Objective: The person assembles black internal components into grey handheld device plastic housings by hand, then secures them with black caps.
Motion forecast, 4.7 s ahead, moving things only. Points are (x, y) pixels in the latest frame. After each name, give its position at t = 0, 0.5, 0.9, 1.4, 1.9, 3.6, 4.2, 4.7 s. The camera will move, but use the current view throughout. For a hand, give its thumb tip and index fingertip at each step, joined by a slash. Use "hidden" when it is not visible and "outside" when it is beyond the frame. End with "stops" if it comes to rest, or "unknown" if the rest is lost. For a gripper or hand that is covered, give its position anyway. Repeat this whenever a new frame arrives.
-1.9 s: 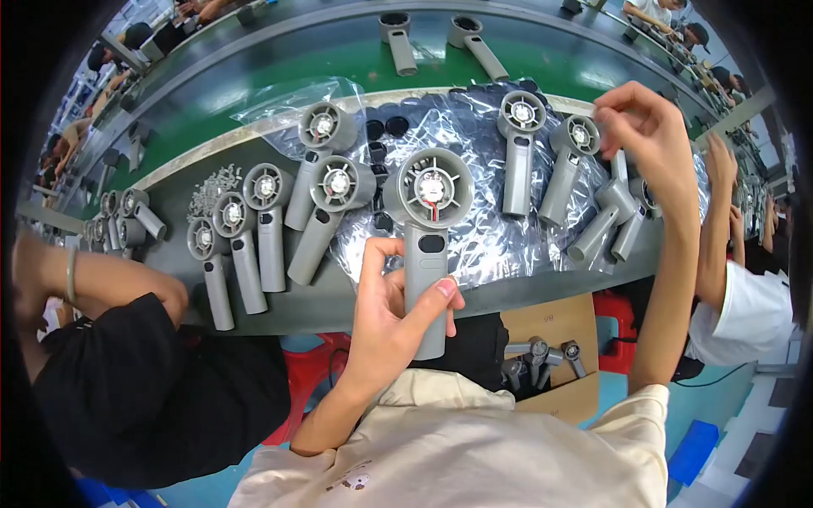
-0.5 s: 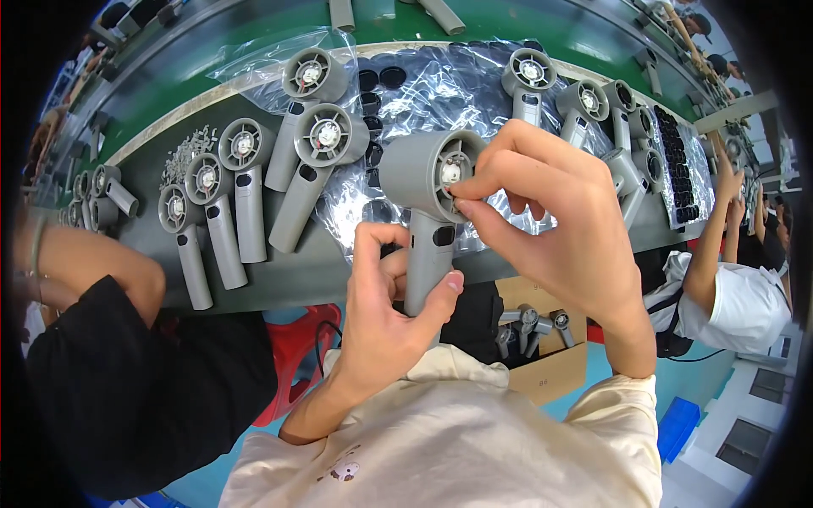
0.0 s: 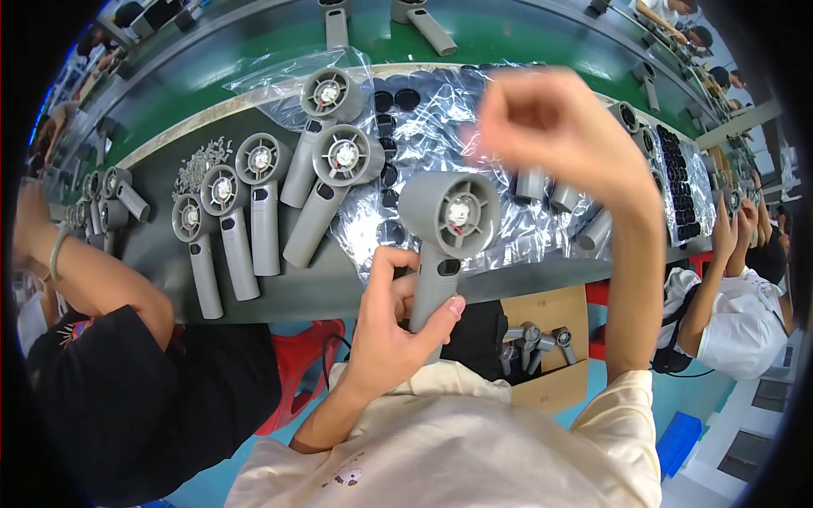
grey handheld fan housing: (443, 254) (429, 242) (440, 251) (499, 241) (495, 235) (490, 234) stops
round black cap: (406, 99) (407, 84) (536, 93) (583, 231) (558, 221) (540, 214) (554, 221) (543, 213)
left hand: (457, 300)/(425, 270) (426, 264)/(419, 256) (447, 281)/(426, 219) (486, 252)/(472, 206) (503, 266)/(454, 203) (501, 263)/(444, 204) (498, 269)/(439, 204) (499, 273)/(431, 202)
right hand: (469, 152)/(496, 150) (408, 83)/(402, 84) (510, 112)/(522, 82) (561, 266)/(588, 202) (539, 267)/(568, 200) (536, 248)/(558, 195) (546, 262)/(571, 201) (537, 252)/(560, 196)

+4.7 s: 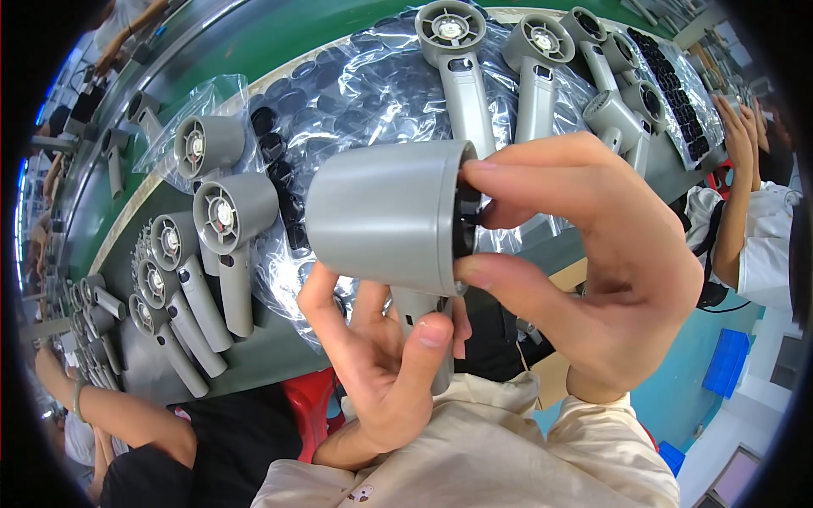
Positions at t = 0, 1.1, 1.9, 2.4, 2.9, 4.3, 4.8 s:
grey handheld fan housing: (404, 260) (411, 249) (410, 249) (406, 250) (387, 258) (397, 200) (402, 202)
round black cap: (466, 221) (461, 205) (459, 196) (487, 206) (516, 197) (490, 281) (479, 293)
left hand: (432, 318)/(327, 236) (434, 299)/(344, 225) (436, 295)/(354, 224) (389, 286)/(352, 213) (371, 298)/(329, 220) (482, 289)/(360, 185) (469, 287)/(365, 179)
right hand: (487, 272)/(495, 177) (474, 244)/(475, 168) (475, 237)/(476, 168) (515, 235)/(482, 158) (559, 215)/(492, 121) (508, 311)/(489, 290) (499, 313)/(489, 312)

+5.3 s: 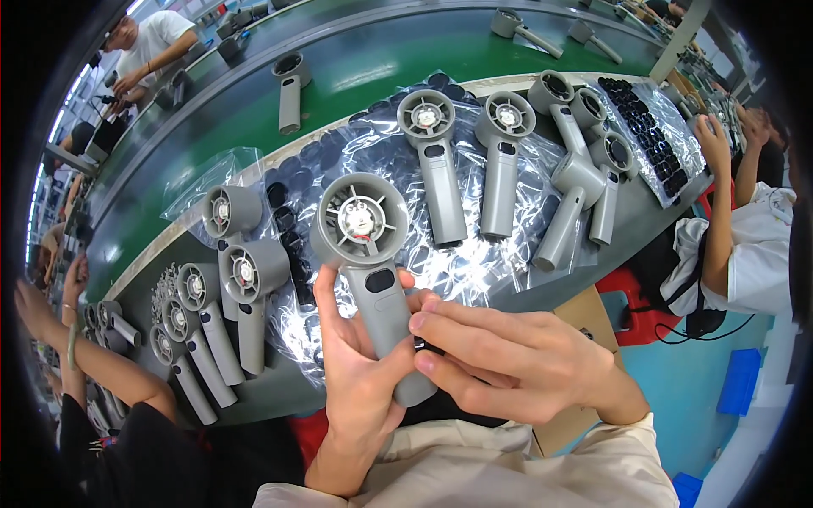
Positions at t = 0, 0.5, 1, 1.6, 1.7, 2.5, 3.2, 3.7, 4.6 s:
grey handheld fan housing: (372, 272) (362, 273) (365, 300) (382, 322) (377, 319) (379, 324) (382, 312) (391, 298) (385, 296)
round black cap: (429, 344) (469, 325) (489, 301) (456, 293) (449, 287) (435, 287) (406, 284) (398, 257) (383, 304)
left hand: (424, 335)/(344, 253) (424, 341)/(336, 249) (437, 364)/(353, 269) (429, 383)/(332, 295) (426, 380)/(327, 294) (430, 374)/(327, 293) (428, 367)/(339, 290) (423, 346)/(359, 272) (350, 307)/(335, 253)
right hand: (450, 358)/(437, 357) (474, 348)/(484, 324) (486, 356)/(518, 255) (461, 334)/(467, 255) (453, 331)/(459, 252) (448, 323)/(442, 263) (422, 316)/(411, 258) (420, 291)/(403, 225) (385, 325)/(397, 237)

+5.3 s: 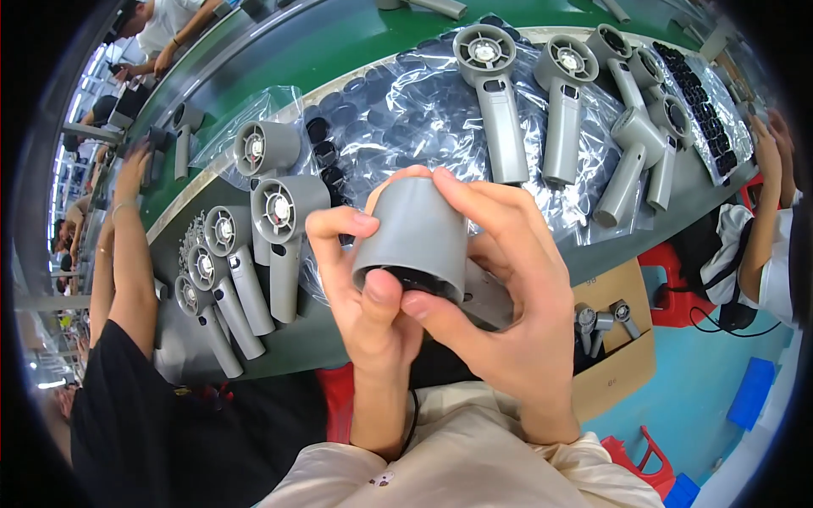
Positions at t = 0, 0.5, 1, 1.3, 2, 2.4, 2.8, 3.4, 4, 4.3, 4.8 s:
grey handheld fan housing: (426, 251) (463, 281) (482, 267) (466, 272) (475, 262) (482, 266) (438, 300) (615, 216) (631, 248) (599, 274) (550, 299)
round black cap: (412, 281) (440, 293) (467, 304) (439, 315) (479, 283) (565, 301) (509, 340) (677, 252) (661, 249) (600, 271) (526, 331)
grey handheld fan housing: (426, 4) (426, 4) (426, 4) (426, 4) (426, 4) (426, 4) (426, 4) (426, 4) (267, 46) (351, 105) (381, 140)
left hand: (375, 274)/(344, 195) (473, 342)/(461, 236) (484, 340)/(450, 204) (420, 336)/(395, 184) (493, 284)/(464, 198) (520, 391)/(448, 261) (463, 329)/(368, 185) (335, 119)/(321, 132) (273, 38)/(270, 44) (379, 110)/(368, 101) (420, 179)/(393, 135)
right hand: (421, 294)/(452, 179) (453, 322)/(471, 211) (484, 315)/(496, 197) (460, 324)/(487, 199) (459, 294)/(494, 177) (556, 318)/(620, 172) (513, 340)/(550, 225) (704, 260)/(674, 175) (697, 247)/(639, 166) (647, 260)/(599, 171) (512, 349)/(577, 212)

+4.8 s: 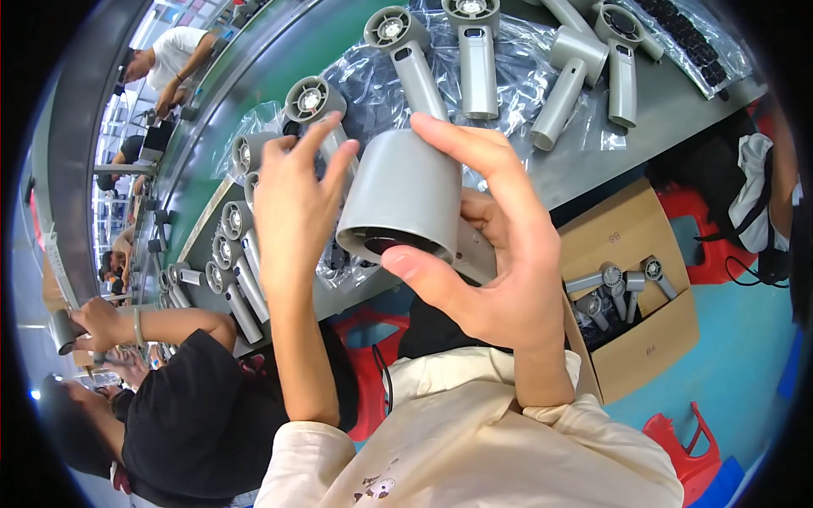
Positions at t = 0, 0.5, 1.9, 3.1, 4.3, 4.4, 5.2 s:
grey handheld fan housing: (417, 213) (395, 205) (697, 253) (730, 251) (704, 242) (707, 240) (731, 243)
left hand: (352, 149)/(332, 121) (362, 250)/(357, 161) (666, 192)/(668, 198) (654, 192)/(659, 198) (638, 183)/(647, 199) stops
right hand: (391, 266)/(425, 127) (382, 257)/(414, 126) (700, 269)/(715, 260) (720, 264)/(734, 255) (694, 255)/(707, 251) (698, 250)/(712, 240) (707, 256)/(719, 263)

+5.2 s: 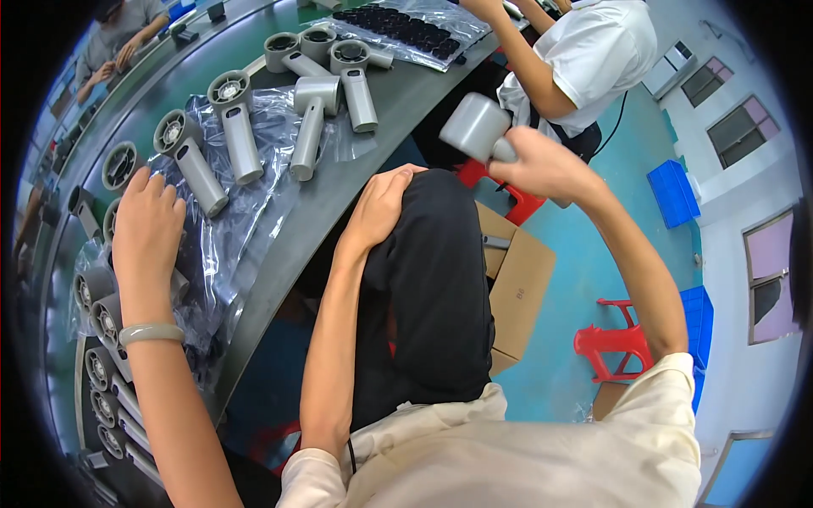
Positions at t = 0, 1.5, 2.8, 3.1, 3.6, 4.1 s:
grey handheld fan housing: (493, 140) (385, 229) (142, 108) (101, 123) stops
round black cap: hidden (404, 273) (128, 99) (93, 113) stops
left hand: (404, 168)/(421, 173) (415, 315)/(328, 211) (102, 254)/(107, 228) (151, 256)/(144, 254) (167, 255)/(143, 251) (146, 227)/(126, 222)
right hand: (492, 173)/(508, 172) (393, 300)/(395, 166) (150, 112)/(171, 93) (185, 59)/(197, 52) (158, 181)/(135, 153) (159, 167)/(119, 127)

